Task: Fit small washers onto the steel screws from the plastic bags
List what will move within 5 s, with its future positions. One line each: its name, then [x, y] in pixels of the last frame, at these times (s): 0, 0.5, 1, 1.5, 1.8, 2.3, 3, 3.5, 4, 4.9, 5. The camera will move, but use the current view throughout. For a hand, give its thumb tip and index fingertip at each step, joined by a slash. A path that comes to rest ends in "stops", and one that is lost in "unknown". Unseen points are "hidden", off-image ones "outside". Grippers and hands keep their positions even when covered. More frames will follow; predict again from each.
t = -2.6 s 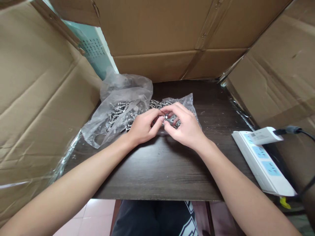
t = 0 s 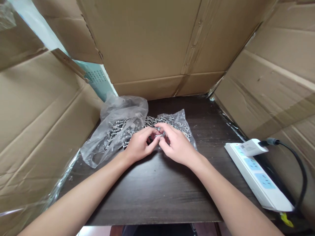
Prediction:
right hand: [161, 138]/[154, 127] [161, 134]/[155, 124] [161, 133]/[156, 126] [161, 137]/[156, 126] [161, 132]/[156, 133] [161, 135]/[156, 128] [161, 139]/[155, 129] [161, 139]/[155, 131] [161, 139]/[154, 130] [160, 137]/[155, 127] [160, 137]/[155, 126]

